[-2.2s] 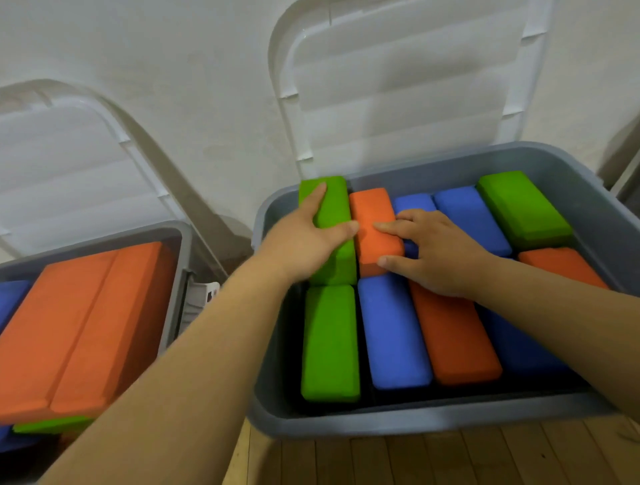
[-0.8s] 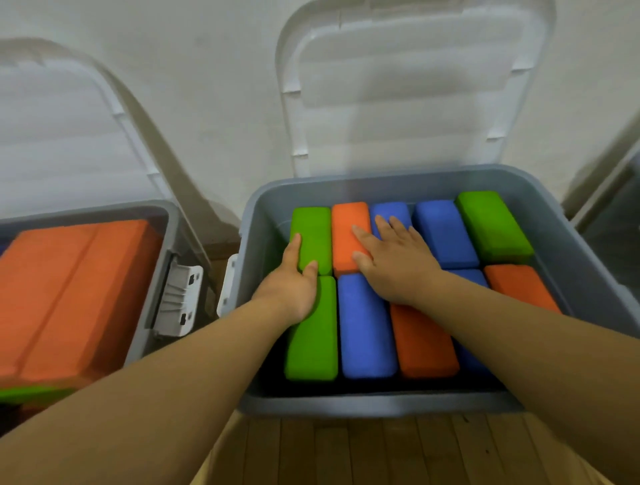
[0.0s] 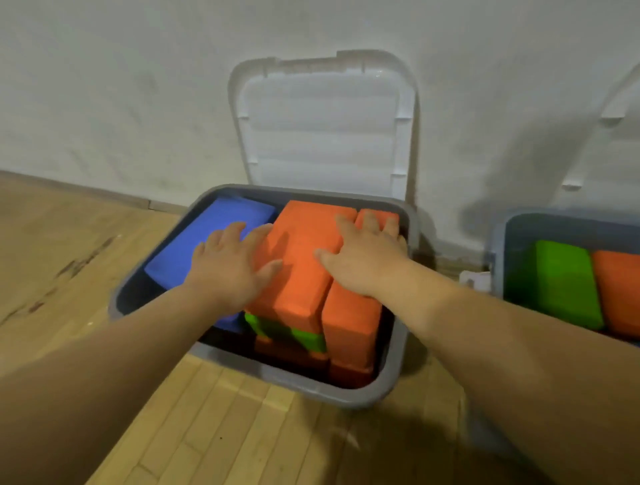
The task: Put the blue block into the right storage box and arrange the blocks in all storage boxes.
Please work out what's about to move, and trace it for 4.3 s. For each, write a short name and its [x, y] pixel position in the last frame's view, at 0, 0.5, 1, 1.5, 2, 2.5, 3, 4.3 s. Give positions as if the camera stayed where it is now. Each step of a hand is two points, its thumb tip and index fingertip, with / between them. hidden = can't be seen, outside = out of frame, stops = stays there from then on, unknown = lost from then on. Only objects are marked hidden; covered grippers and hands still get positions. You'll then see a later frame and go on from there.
orange foam block with a dark line: [360, 295] [360, 295] [360, 275] [364, 275] [362, 282] [338, 150] [228, 157] [204, 211]
orange foam block: [302, 262] [302, 262] [302, 262] [302, 262] [302, 262] [302, 262] [302, 262] [299, 234]
left hand: [282, 261]/[266, 227] [279, 265]/[268, 233] [286, 261]/[283, 221] [292, 259]/[284, 220] [289, 262]/[283, 223] [281, 198]/[268, 150] [232, 169]/[222, 130] [224, 220]/[214, 188]
right hand: [316, 250]/[339, 214] [304, 257]/[333, 221] [325, 244]/[345, 230] [337, 238]/[349, 225] [338, 253]/[371, 218] [335, 134]/[380, 64] [272, 130]/[314, 114] [304, 207]/[366, 179]

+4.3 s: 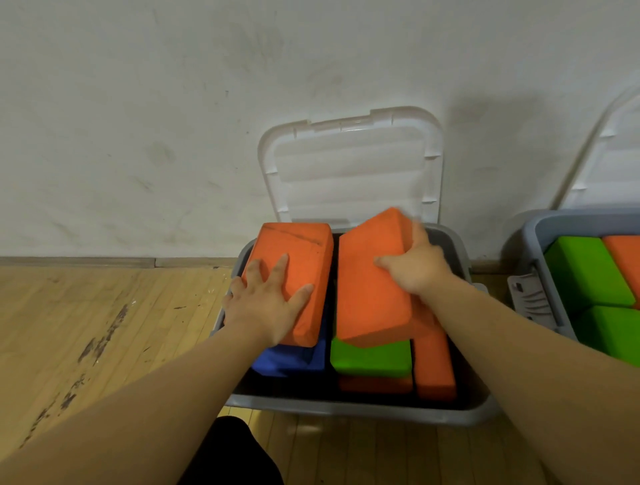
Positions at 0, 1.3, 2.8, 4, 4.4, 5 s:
orange foam block with a dark line: [290, 280] [286, 332] stops
orange foam block: [374, 280] [290, 257] stops
green foam block: [371, 357] [371, 357] [371, 357] [369, 311] [386, 272] [418, 251]
left hand: [309, 283]/[280, 252] [300, 256]/[275, 225] stops
right hand: [375, 255]/[417, 219] [398, 290]/[417, 269] [426, 365]/[420, 282] [368, 266]/[379, 242] [391, 250]/[394, 217] [400, 252]/[426, 200]

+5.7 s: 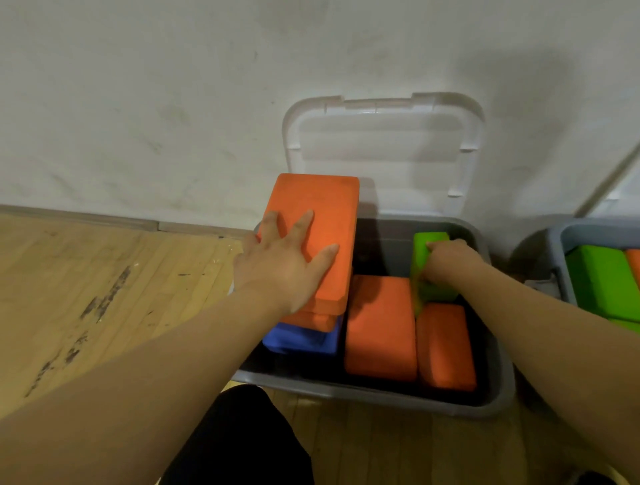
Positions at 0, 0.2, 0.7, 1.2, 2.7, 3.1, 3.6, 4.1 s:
orange foam block with a dark smudge: [381, 327] [381, 327] [379, 330] [383, 328] [398, 220] [412, 211] [448, 97] [310, 160]
left hand: [332, 244]/[305, 208] [335, 244]/[309, 207] [326, 246]/[301, 207] [327, 246]/[302, 209] [330, 238]/[318, 204] [328, 234]/[316, 201] [332, 238]/[309, 189] [337, 192]/[318, 143]
right hand: [417, 271]/[431, 253] [423, 281]/[437, 259] [366, 308]/[372, 264] [375, 299]/[367, 254] [385, 189]/[385, 151] [398, 176]/[406, 129] [463, 93]/outside [364, 147]/[379, 122]

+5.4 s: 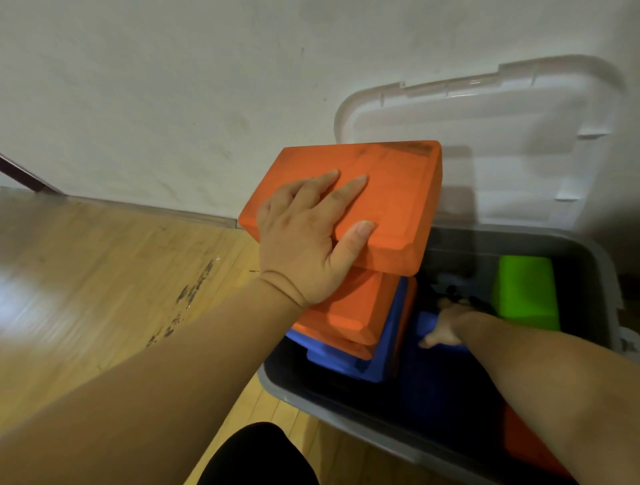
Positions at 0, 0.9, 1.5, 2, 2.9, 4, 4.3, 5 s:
orange foam block: [350, 305] [350, 305] [350, 305] [350, 305] [350, 305] [350, 305] [350, 305] [476, 235]
orange foam block with a dark smudge: [345, 205] [333, 238] [332, 262] [356, 245] [624, 175] [459, 303] [480, 329] [480, 329]
blue foam block: [440, 368] [472, 355] [483, 403] [460, 394] stops
left hand: [368, 213]/[355, 175] [373, 222]/[362, 181] [377, 227]/[366, 182] [395, 249]/[372, 184] [366, 281]/[351, 227] [365, 282]/[347, 230] [370, 282]/[346, 231] [460, 250]/[426, 194]
right hand: [416, 343]/[446, 299] [440, 317]/[465, 271] [462, 396]/[483, 332] [431, 189]/[468, 163] [618, 89]/outside [435, 279]/[474, 249] [401, 231]/[404, 224] [489, 228]/[529, 128]

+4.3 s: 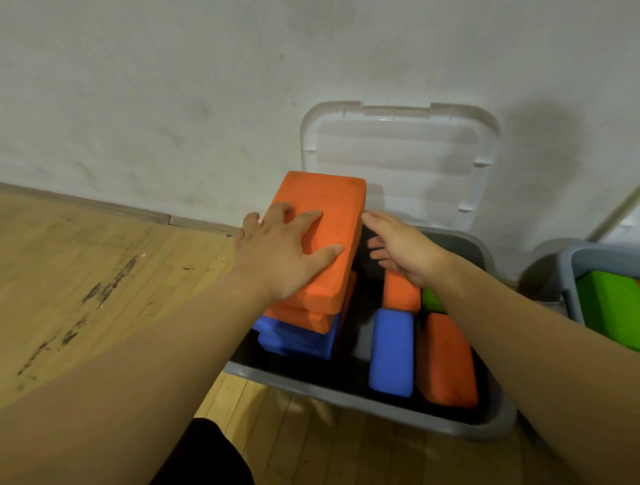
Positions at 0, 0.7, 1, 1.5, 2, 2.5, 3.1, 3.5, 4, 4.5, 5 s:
orange foam block with a dark line: [300, 319] [300, 319] [300, 319] [300, 319] [300, 319] [300, 319] [294, 269] [343, 235] [392, 278] [370, 264] [325, 255]
orange foam block: [318, 238] [416, 202] [416, 217] [396, 278] [362, 329] [355, 345] stops
blue foam block: [294, 334] [294, 334] [294, 334] [294, 334] [294, 334] [294, 334] [294, 334] [294, 334] [298, 293] [299, 293] [279, 287]
left hand: [339, 245]/[316, 209] [410, 217]/[385, 180] [370, 240]/[351, 213] [314, 257]/[307, 229] [320, 260]/[312, 232] [319, 262]/[311, 233] [314, 272]/[291, 246] [321, 275]/[306, 245] [329, 294]/[316, 263] [329, 299]/[321, 261] [314, 292]/[307, 254]
right hand: [360, 213]/[359, 212] [431, 198]/[453, 141] [419, 243]/[440, 170] [394, 256]/[398, 215] [348, 298]/[355, 261] [342, 322]/[344, 293] [337, 307]/[337, 252] [369, 267]/[398, 199] [396, 299]/[393, 229] [366, 266]/[384, 202] [339, 222]/[354, 177]

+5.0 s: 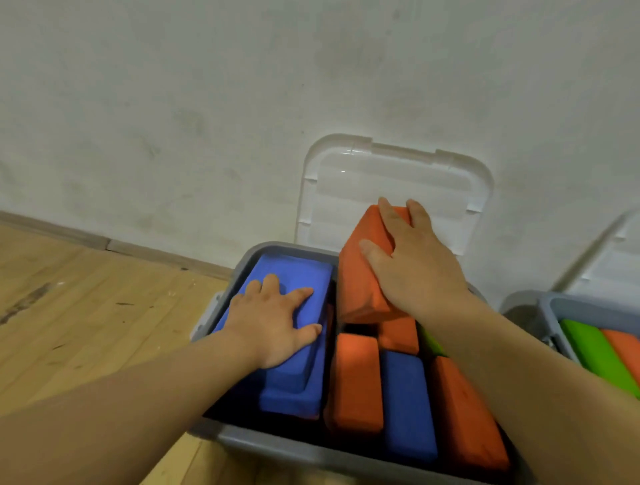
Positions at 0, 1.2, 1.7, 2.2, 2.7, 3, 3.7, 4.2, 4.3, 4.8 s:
orange foam block with a dark line: [372, 265] [366, 307] [366, 312] [382, 328] stops
blue foam block: [280, 315] [287, 312] [288, 319] [324, 306] [443, 336] stops
blue foam block: [293, 400] [293, 400] [293, 400] [293, 400] [293, 400] [292, 353] [291, 309] [465, 311] [466, 313] [476, 305]
left hand: [319, 325]/[307, 282] [321, 326]/[311, 287] [310, 317]/[298, 290] [314, 317]/[292, 271] [398, 358]/[385, 316] [279, 359]/[266, 306] [290, 361]/[264, 287] [442, 365]/[420, 287] [447, 367]/[430, 289] [306, 324]/[297, 269]
right hand: [369, 239]/[385, 195] [349, 293]/[366, 268] [348, 299]/[370, 276] [331, 276]/[347, 246] [429, 318]/[455, 294] [349, 304]/[354, 272] [295, 314]/[316, 271] [456, 281]/[478, 266] [462, 286]/[481, 272] [339, 257]/[345, 228]

